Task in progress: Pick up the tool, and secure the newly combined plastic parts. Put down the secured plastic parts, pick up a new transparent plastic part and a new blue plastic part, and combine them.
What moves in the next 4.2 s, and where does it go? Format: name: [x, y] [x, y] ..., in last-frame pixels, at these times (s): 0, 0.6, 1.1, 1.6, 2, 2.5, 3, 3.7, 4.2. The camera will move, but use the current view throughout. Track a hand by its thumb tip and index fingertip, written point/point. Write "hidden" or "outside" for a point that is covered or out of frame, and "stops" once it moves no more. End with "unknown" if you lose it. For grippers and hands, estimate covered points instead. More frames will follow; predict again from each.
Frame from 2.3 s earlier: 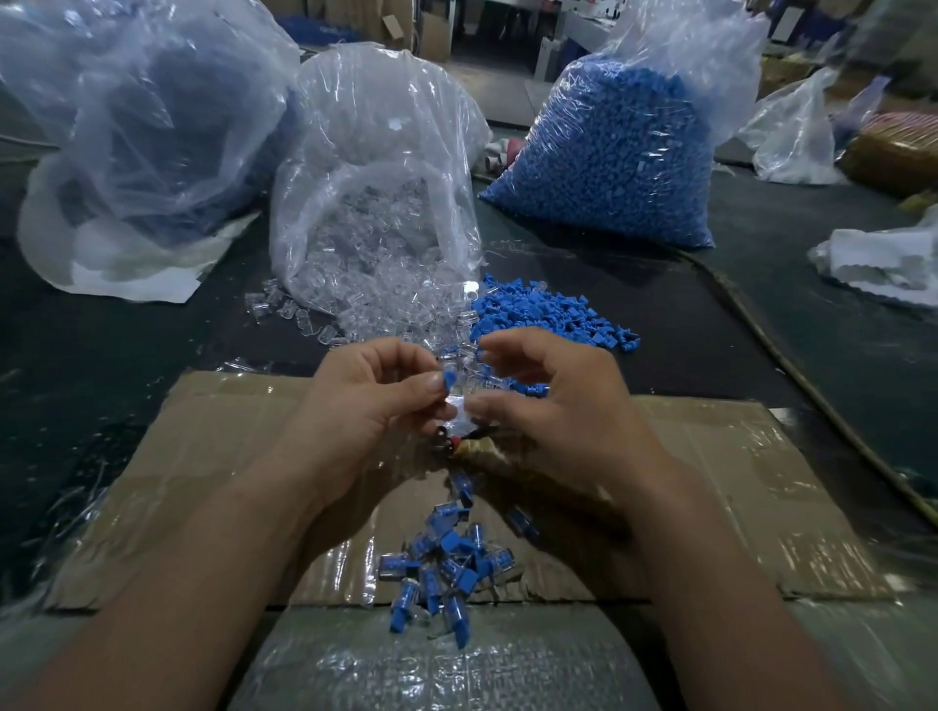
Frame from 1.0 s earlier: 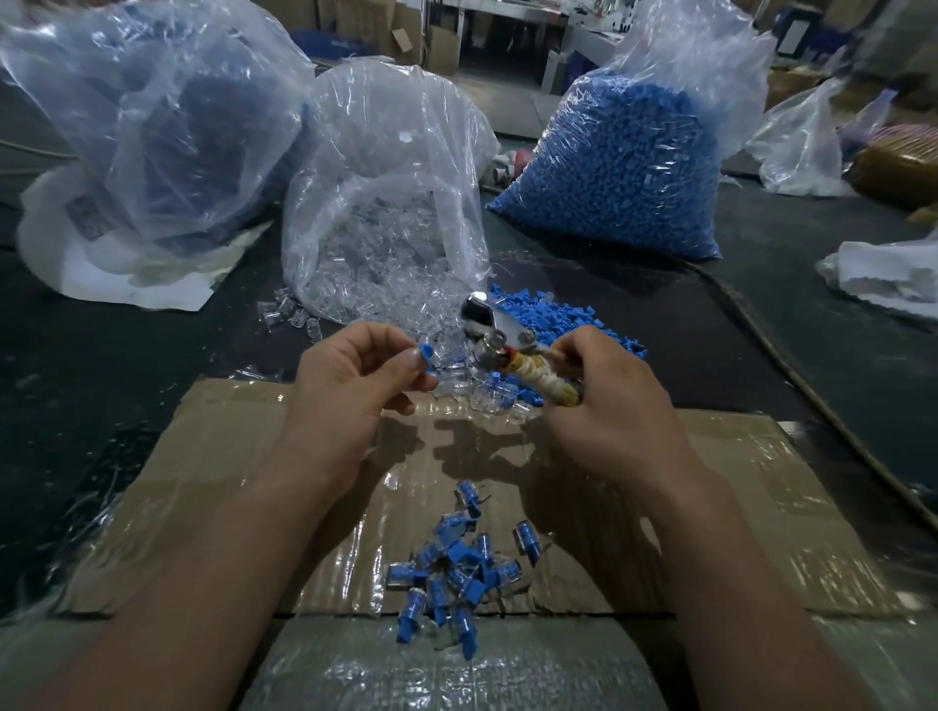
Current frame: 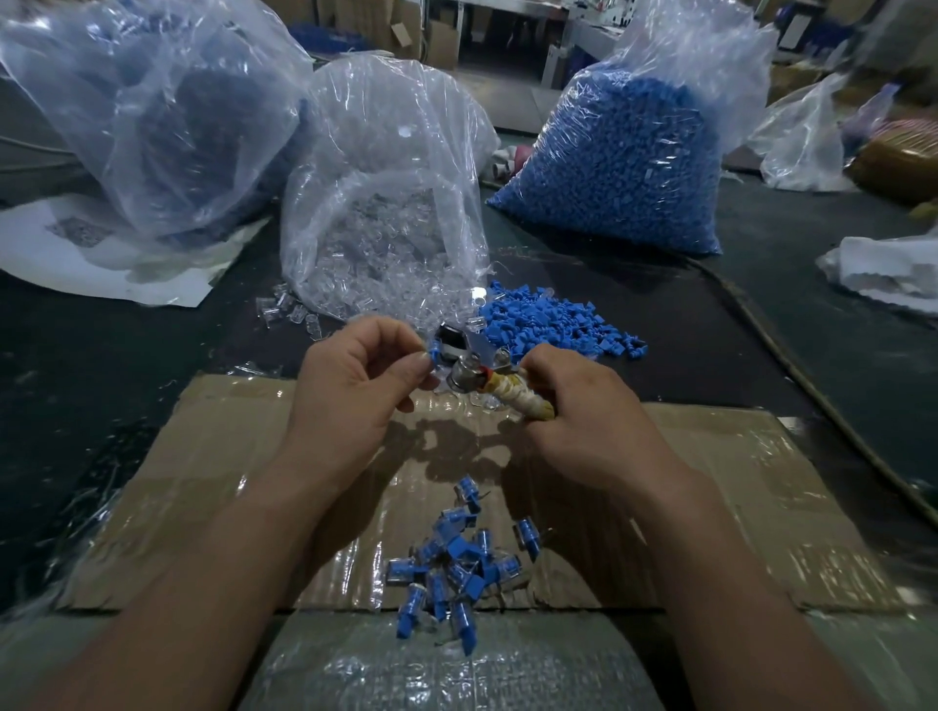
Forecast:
pliers with taped yellow handle: [516, 390] [515, 389] [520, 439] [516, 454] [516, 452] [482, 437] stops
combined blue and clear plastic part: [434, 353] [430, 348] [484, 487] [504, 521] stops
transparent plastic part: hidden hidden hidden hidden hidden [405, 365] [438, 363] [447, 366] [447, 367]
left hand: [427, 359]/[433, 356] [422, 355]/[430, 352] [472, 480]/[483, 471] [414, 369]/[434, 317] [416, 382]/[425, 330] [418, 369]/[416, 348] [440, 385]/[451, 350] [447, 390]/[454, 343] [438, 377]/[446, 362]
right hand: [513, 415]/[513, 390] [510, 416]/[501, 384] [505, 471]/[507, 426] [489, 483]/[500, 410] [496, 442]/[513, 406] [552, 368]/[569, 382] [526, 390]/[539, 372] [544, 386]/[541, 385] [551, 368]/[549, 368]

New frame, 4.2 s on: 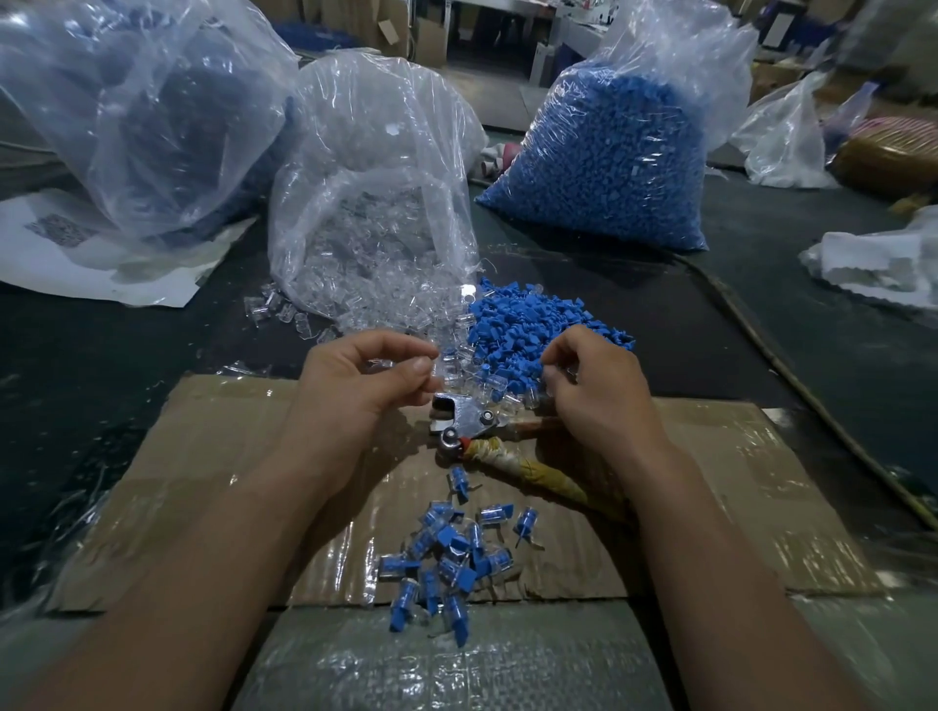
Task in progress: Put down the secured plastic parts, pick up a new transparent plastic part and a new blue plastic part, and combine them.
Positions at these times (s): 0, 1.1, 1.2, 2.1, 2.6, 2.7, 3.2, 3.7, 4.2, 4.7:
pliers with taped yellow handle: [513, 449] [513, 449] [513, 449] [513, 449] [513, 449] [513, 449] [513, 449] [509, 448] [510, 421] [530, 370]
transparent plastic part: [437, 362] [455, 386] [454, 386] [452, 377] [453, 387] [455, 386] [453, 389] [425, 365] [424, 363] [419, 355]
small blue plastic part: [548, 369] [465, 382] [464, 382] [457, 374] [459, 387] [461, 386] [459, 389] [429, 357] [427, 358] [422, 348]
left hand: [428, 372]/[436, 357] [459, 391]/[463, 374] [457, 393]/[464, 376] [451, 389]/[452, 371] [453, 402]/[454, 390] [453, 401]/[454, 389] [454, 399]/[452, 385] [424, 366]/[424, 360] [420, 364]/[423, 356] [416, 353]/[419, 348]
right hand: [540, 363]/[538, 363] [464, 378]/[470, 379] [465, 380]/[469, 381] [451, 376]/[442, 351] [448, 404]/[437, 362] [452, 397]/[444, 361] [454, 393]/[445, 365] [515, 485]/[509, 412] [508, 441]/[505, 411] [525, 397]/[526, 371]

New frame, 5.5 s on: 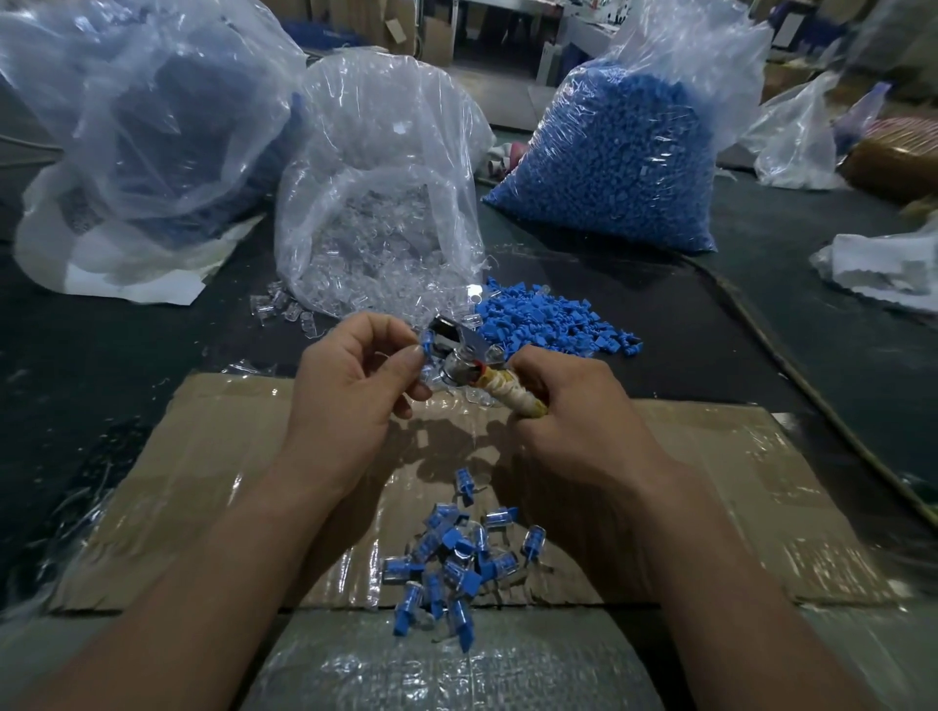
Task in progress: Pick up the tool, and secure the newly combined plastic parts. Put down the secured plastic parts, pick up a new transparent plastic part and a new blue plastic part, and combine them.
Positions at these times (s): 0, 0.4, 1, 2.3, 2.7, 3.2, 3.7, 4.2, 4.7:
pliers with taped yellow handle: [511, 388] [510, 388] [512, 432] [474, 420] stops
transparent plastic part: [428, 349] [426, 349] [480, 486] hidden hidden hidden hidden hidden hidden
small blue plastic part: [427, 344] [424, 343] [489, 489] hidden hidden hidden hidden hidden hidden
transparent plastic part: hidden hidden hidden [450, 391] [453, 366] stops
small blue plastic part: hidden hidden hidden hidden hidden hidden [541, 351] [462, 375] [461, 366]
left hand: [417, 350]/[425, 347] [414, 349]/[422, 349] [475, 484]/[482, 471] [471, 398]/[486, 359] [452, 377]/[457, 362] [446, 372]/[457, 366] [440, 379]/[445, 364] [445, 376]/[448, 359] [450, 373]/[447, 356]
right hand: [503, 417]/[500, 393] [500, 418]/[497, 390] [477, 466]/[499, 409] [446, 398]/[446, 398] [569, 335]/[569, 345] [512, 367]/[501, 349] [535, 345]/[529, 342] [461, 371]/[474, 381] [463, 365]/[471, 372]

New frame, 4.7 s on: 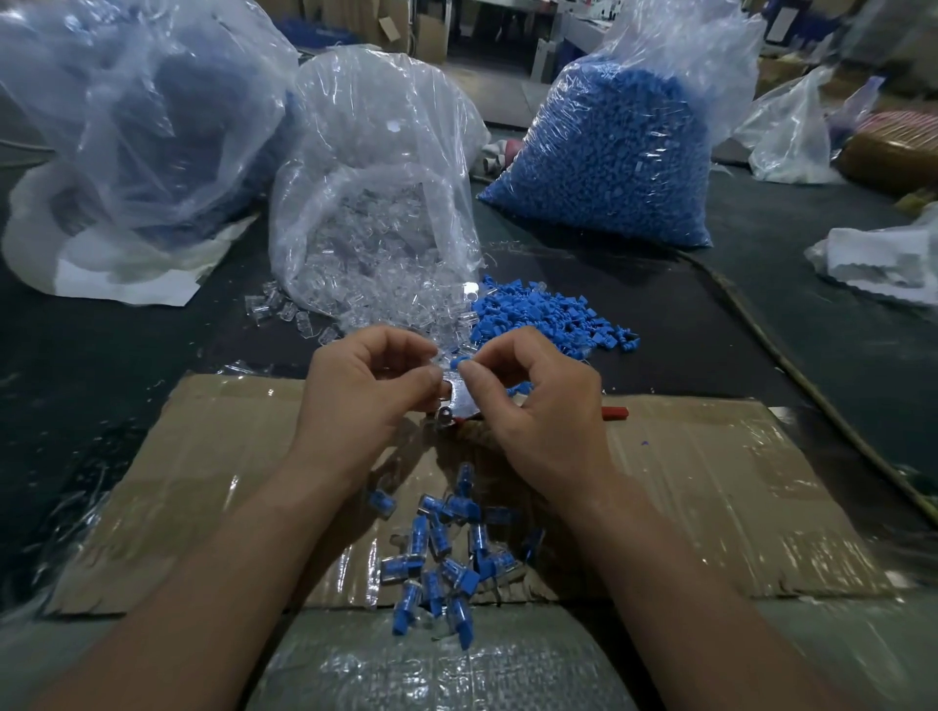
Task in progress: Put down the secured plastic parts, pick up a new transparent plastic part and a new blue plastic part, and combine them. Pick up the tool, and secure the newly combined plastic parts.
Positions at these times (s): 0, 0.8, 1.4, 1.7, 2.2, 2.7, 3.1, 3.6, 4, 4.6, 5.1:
pliers with taped yellow handle: [469, 412] [469, 412] [469, 412] [469, 412] [469, 412] [508, 435] [509, 414] [528, 368] [510, 381] stops
transparent plastic part: [441, 362] [445, 368] [453, 384] [457, 383] [449, 387] [429, 367] [427, 368] [417, 355] [425, 349] [422, 350] [410, 349]
small blue plastic part: [456, 364] [454, 368] [459, 384] [463, 383] [452, 382] [431, 360] [430, 362] [420, 348] [422, 345] [419, 347] [412, 343]
left hand: [445, 371]/[442, 354] [452, 374]/[454, 364] [454, 395]/[447, 376] [455, 395]/[453, 379] [446, 393]/[447, 383] [426, 371]/[427, 363] [422, 370]/[426, 363] [414, 356]/[416, 350] [416, 353]/[422, 348] [415, 355]/[423, 351] [403, 350]/[410, 344]
right hand: [458, 362]/[466, 369] [441, 383]/[454, 383] [451, 395]/[443, 356] [459, 387]/[445, 352] [458, 395]/[454, 344] [506, 490]/[505, 394] [523, 425]/[517, 412] [525, 388]/[531, 375] [502, 396]/[508, 372] [500, 410]/[494, 389] [493, 407]/[488, 374]

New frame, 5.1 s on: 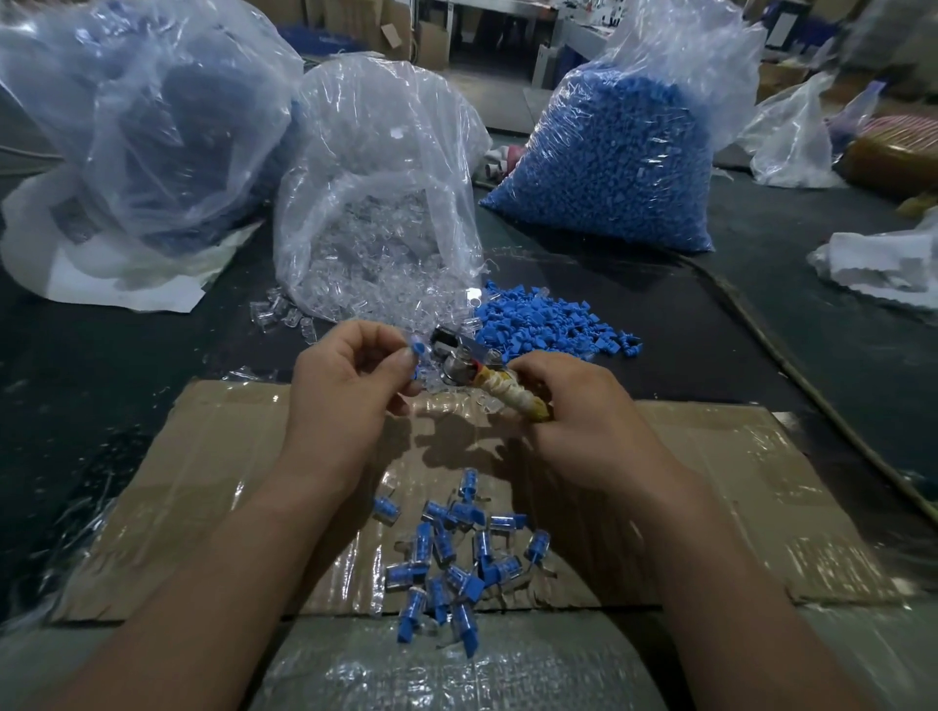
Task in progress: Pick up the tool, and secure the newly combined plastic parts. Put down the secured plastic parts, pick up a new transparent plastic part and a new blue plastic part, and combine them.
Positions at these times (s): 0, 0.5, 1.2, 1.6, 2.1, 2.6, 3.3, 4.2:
pliers with taped yellow handle: [511, 390] [512, 434] [502, 439] [521, 444] stops
transparent plastic part: [416, 355] [479, 497] hidden hidden hidden hidden hidden hidden
small blue plastic part: [418, 349] [488, 501] hidden hidden hidden hidden hidden hidden
transparent plastic part: hidden hidden hidden hidden hidden [433, 381] [412, 352] [442, 363]
left hand: [408, 356]/[416, 351] [480, 493]/[488, 481] [419, 380]/[431, 342] [429, 376]/[428, 351] [421, 376]/[428, 367] [433, 376]/[432, 351] [405, 341]/[404, 345] [444, 381]/[449, 349]
right hand: [499, 413]/[493, 380] [489, 464]/[491, 414] [490, 427]/[503, 389] [542, 365]/[546, 372] [545, 368]/[552, 374] [541, 371]/[544, 379] [545, 366]/[543, 371] [517, 380]/[519, 370]

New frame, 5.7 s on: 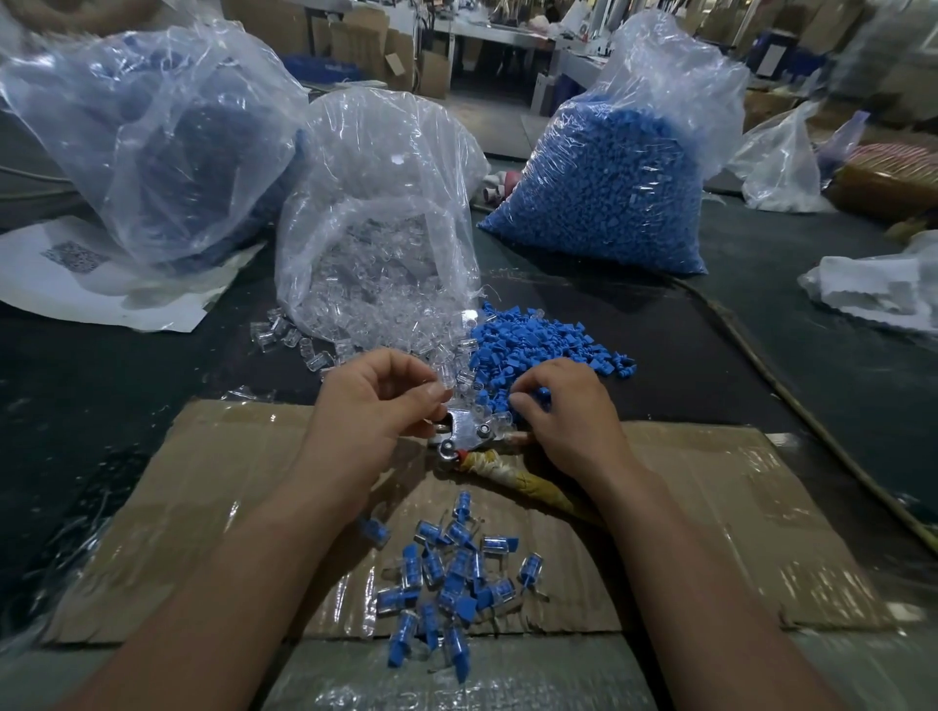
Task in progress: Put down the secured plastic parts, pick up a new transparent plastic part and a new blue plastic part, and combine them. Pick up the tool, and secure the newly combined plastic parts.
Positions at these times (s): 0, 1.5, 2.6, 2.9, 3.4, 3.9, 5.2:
pliers with taped yellow handle: [514, 465] [514, 465] [514, 465] [514, 465] [511, 462] [513, 438] [511, 407]
transparent plastic part: [444, 388] [458, 399] [463, 406] [450, 398] [436, 384] [433, 385] [431, 364]
small blue plastic part: [513, 396] [469, 398] [469, 406] [452, 392] [439, 378] [436, 378] [428, 360]
left hand: [441, 391]/[439, 385] [466, 412]/[472, 405] [462, 418]/[467, 410] [449, 405]/[449, 401] [430, 387]/[430, 382] [427, 385]/[431, 380] [425, 369]/[430, 367]
right hand: [506, 384]/[507, 391] [452, 408]/[453, 375] [464, 410]/[456, 374] [471, 427]/[472, 376] [509, 513]/[510, 424] [523, 445]/[521, 437] [505, 434]/[500, 412]

